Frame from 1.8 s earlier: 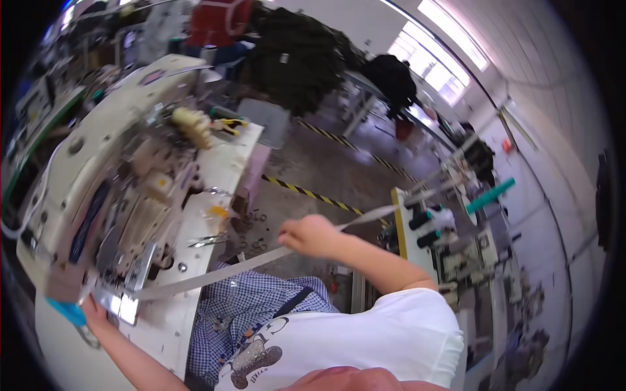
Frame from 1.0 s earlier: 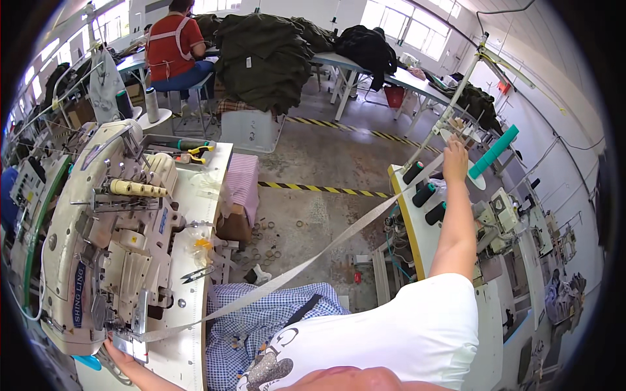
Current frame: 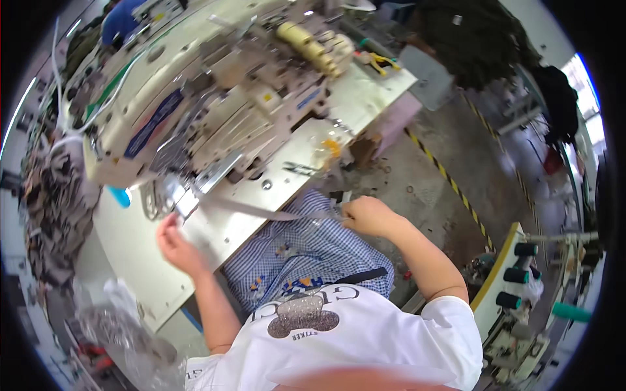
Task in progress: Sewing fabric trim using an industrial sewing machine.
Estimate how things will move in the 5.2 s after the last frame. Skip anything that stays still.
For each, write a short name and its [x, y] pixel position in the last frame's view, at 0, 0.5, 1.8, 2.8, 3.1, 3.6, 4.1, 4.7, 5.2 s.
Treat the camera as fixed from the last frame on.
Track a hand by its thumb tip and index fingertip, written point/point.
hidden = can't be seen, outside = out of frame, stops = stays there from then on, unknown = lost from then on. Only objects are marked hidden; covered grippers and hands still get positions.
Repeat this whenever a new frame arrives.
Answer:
long gray fabric trim strip: [279, 215] [270, 218] stops
left hand: [169, 226]/[171, 215] [309, 233]/[310, 221] [300, 234]/[305, 233] [299, 234]/[299, 230] [297, 237]/[298, 237] [299, 238]/[299, 236] [302, 241]/[301, 237] [299, 240]/[297, 238] [297, 245]/[297, 242]
right hand: [347, 222]/[352, 218] [314, 219]/[316, 222] [308, 233]/[307, 225] [307, 225]/[309, 224] [342, 192]/[343, 187] [309, 233]/[307, 227] [314, 231]/[313, 228] [309, 231]/[307, 227] [326, 209]/[326, 204]

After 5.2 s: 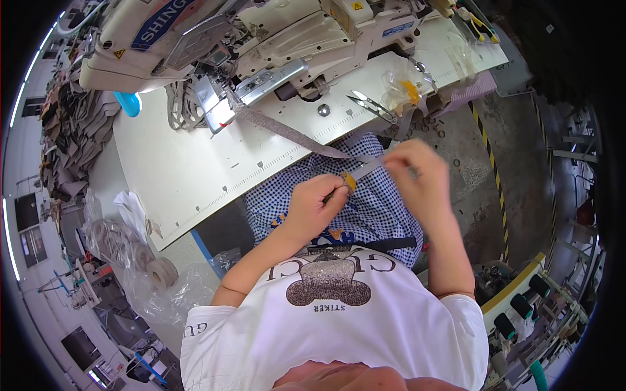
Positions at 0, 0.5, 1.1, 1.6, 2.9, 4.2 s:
long gray fabric trim strip: [311, 145] [311, 146] [315, 147] [317, 147] [262, 108] [262, 99]
small yellow tape piece: [349, 181] [393, 143] [432, 108] [409, 83] hidden hidden
left hand: [344, 192]/[345, 189] [349, 195]/[349, 191] [347, 195]/[350, 198] [349, 193]/[353, 195] [206, 58]/[225, 59] unknown
right hand: [393, 163]/[394, 157] [363, 180]/[365, 180] [446, 100]/[442, 102] [414, 86]/[416, 82] [267, 112]/[264, 121] [268, 110]/[263, 122]

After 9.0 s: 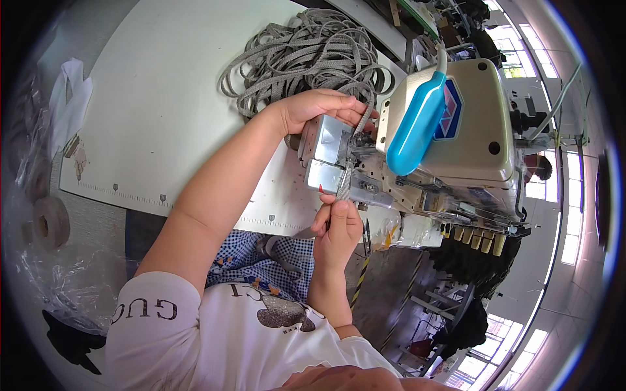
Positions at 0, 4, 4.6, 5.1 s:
long gray fabric trim strip: [344, 186] [343, 186] [339, 199] hidden
left hand: [356, 99]/[368, 114] [355, 98]/[368, 112] [352, 97]/[364, 109] [318, 84]/[324, 76]
right hand: [342, 201]/[322, 197] [342, 200]/[321, 198] [329, 210]/[312, 207] [296, 246]/[290, 240]

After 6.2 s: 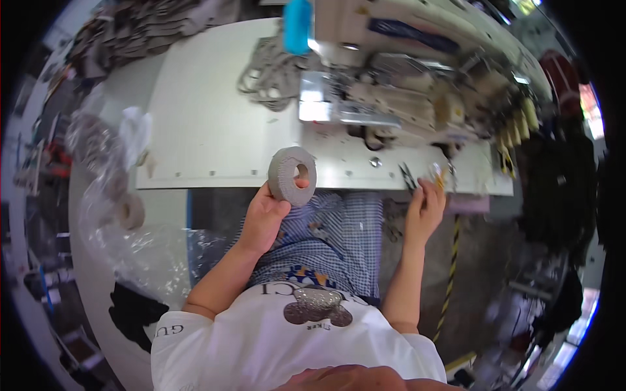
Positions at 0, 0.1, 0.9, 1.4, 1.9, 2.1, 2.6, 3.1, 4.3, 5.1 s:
roll of gray fabric trim: [292, 176] [316, 189] [340, 210] [343, 210] [330, 209] stops
black thread snips: [408, 178] [408, 178] [379, 211] [378, 223] [355, 230] [352, 230] [348, 230] stops
left hand: [290, 203]/[293, 178] [311, 212]/[317, 189] [336, 231]/[338, 218] [334, 238]/[339, 214] [326, 229]/[329, 217] [329, 230]/[328, 218] [325, 228]/[327, 214] [326, 228]/[327, 213] stops
right hand: [419, 191]/[421, 183] [426, 189]/[431, 180] [378, 214]/[379, 211] [348, 228]/[358, 211] [340, 235]/[348, 212] [344, 235]/[352, 212] [341, 234]/[349, 222] [341, 235]/[350, 223] [342, 226]/[349, 223] [344, 228]/[350, 225]

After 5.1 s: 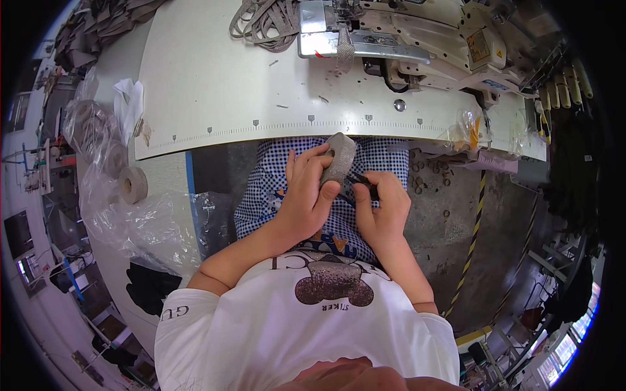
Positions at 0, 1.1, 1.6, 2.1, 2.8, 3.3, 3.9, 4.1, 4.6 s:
roll of gray fabric trim: [338, 161] [336, 163] [335, 162] [338, 163] [346, 170] [337, 164] [333, 184] [329, 176] [331, 180]
black thread snips: [364, 183] [364, 171] [354, 172] [392, 168] [425, 119] stops
left hand: [341, 185]/[334, 164] [342, 186]/[330, 167] [343, 189]/[331, 166] [344, 189]/[335, 167] [337, 185]/[341, 170] [343, 188]/[333, 168] [334, 210]/[324, 188] stops
right hand: [360, 183]/[367, 180] [351, 171]/[358, 167] [357, 177]/[360, 167] [379, 163]/[387, 151] [372, 163]/[372, 145] [358, 179]/[362, 174] [409, 158]/[414, 155] [369, 187]/[375, 182] [358, 191]/[364, 187]

